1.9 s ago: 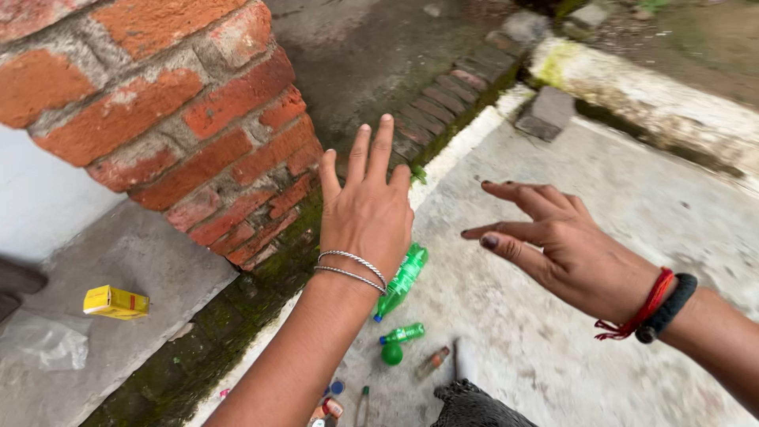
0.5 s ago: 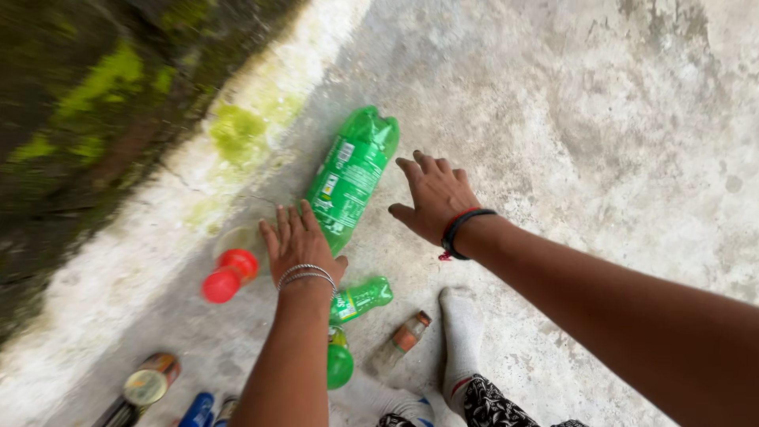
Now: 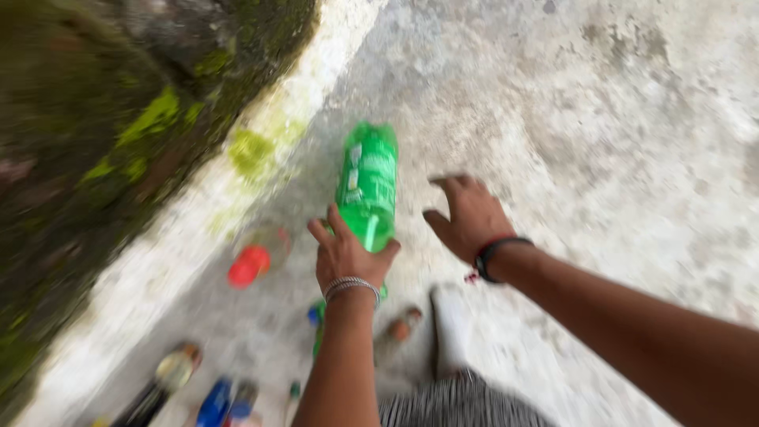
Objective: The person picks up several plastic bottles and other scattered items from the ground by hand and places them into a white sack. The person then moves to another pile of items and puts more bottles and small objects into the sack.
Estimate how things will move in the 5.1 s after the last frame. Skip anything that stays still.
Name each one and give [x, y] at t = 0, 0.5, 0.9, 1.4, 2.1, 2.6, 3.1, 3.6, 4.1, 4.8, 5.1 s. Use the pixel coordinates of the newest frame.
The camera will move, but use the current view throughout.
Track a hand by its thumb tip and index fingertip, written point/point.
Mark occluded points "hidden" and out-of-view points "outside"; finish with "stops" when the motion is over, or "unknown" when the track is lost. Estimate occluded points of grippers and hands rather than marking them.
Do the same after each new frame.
large green Sprite bottle: [366, 192] [140, 56] hidden hidden hidden hidden hidden hidden hidden hidden hidden
right hand: [425, 214]/[431, 178] [501, 212]/[521, 26] unknown

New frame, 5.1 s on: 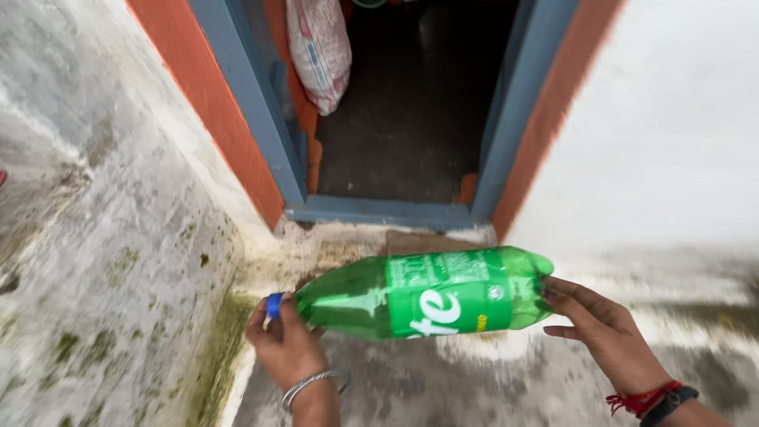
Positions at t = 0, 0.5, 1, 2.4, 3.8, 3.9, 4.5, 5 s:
large green Sprite bottle: [417, 294] [361, 177] [350, 94] outside outside outside outside outside
white woven sack with red print: [319, 50] [319, 50] [319, 50] [319, 50] [319, 50] [319, 50] [319, 50] [325, 65]
left hand: [284, 296]/[266, 299] [268, 172]/[254, 176] [270, 74]/[261, 78] outside outside outside outside outside
right hand: [561, 288]/[546, 279] [467, 183]/[464, 184] [449, 113]/[452, 120] [447, 1]/[451, 10] outside outside outside outside

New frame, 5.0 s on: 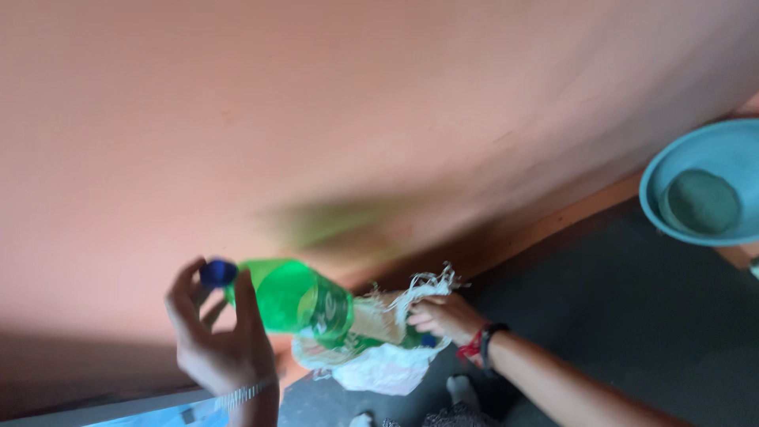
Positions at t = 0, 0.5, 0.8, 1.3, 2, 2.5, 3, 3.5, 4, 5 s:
large green Sprite bottle: [288, 299] [337, 338] [359, 298] [351, 329] hidden hidden hidden hidden hidden hidden
white woven sack with red print: [379, 344] [381, 357] [369, 344] [370, 348] [377, 335] [382, 376] [382, 376] [382, 376] [382, 376] hidden
left hand: [245, 272]/[200, 261] [313, 335]/[276, 318] [355, 311]/[335, 296] [349, 346]/[344, 327] [347, 291]/[341, 282] [309, 380]/[278, 372] outside unknown
right hand: [414, 309]/[408, 312] [387, 276]/[390, 280] [401, 257]/[401, 270] [400, 251]/[395, 274] [371, 292]/[354, 295] [392, 374]/[359, 368] outside unknown

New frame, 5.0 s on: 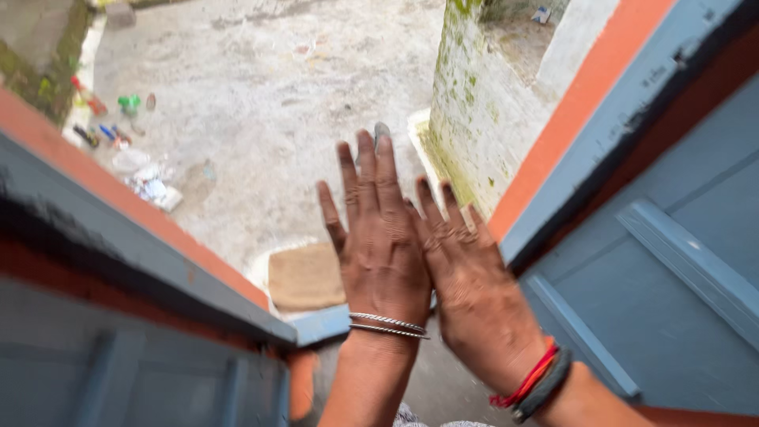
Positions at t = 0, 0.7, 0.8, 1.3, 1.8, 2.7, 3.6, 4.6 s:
left hand: [391, 212]/[377, 138] [304, 71]/[307, 50] [300, 85]/[310, 67] [306, 12]/[305, 22] outside outside outside outside
right hand: [444, 273]/[413, 198] [305, 105]/[298, 74] [295, 93]/[291, 62] [273, 18]/[303, 12] outside outside outside outside

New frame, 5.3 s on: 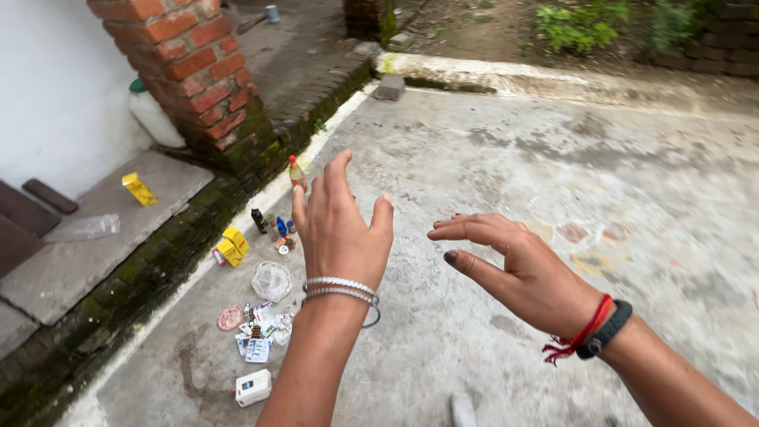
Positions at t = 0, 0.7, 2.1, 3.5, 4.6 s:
clear bottle with orange label and red cap: [296, 174] [296, 174] [296, 174] [296, 174] [305, 136]
left hand: [384, 201]/[345, 155] [293, 102]/[292, 97] outside [287, 147]/[277, 146] [307, 134]/[300, 137]
right hand: [450, 256]/[433, 234] [382, 128]/[366, 120] [294, 3]/outside [300, 122]/[298, 121] [311, 140]/[312, 133]

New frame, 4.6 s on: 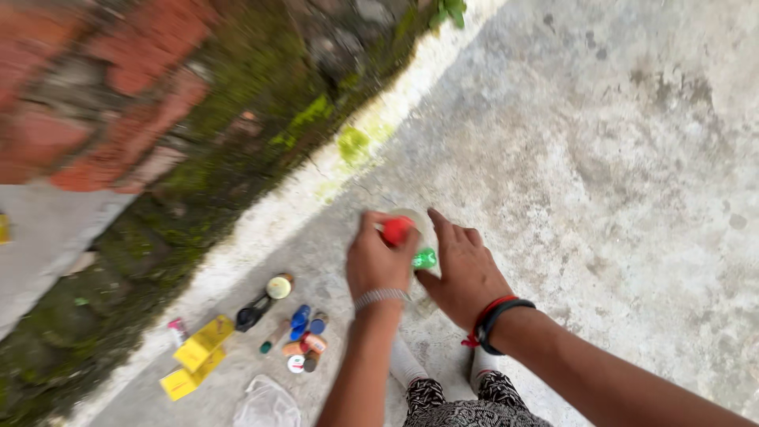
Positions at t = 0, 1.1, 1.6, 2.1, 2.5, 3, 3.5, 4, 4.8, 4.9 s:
right hand: [420, 276]/[430, 219] outside unknown

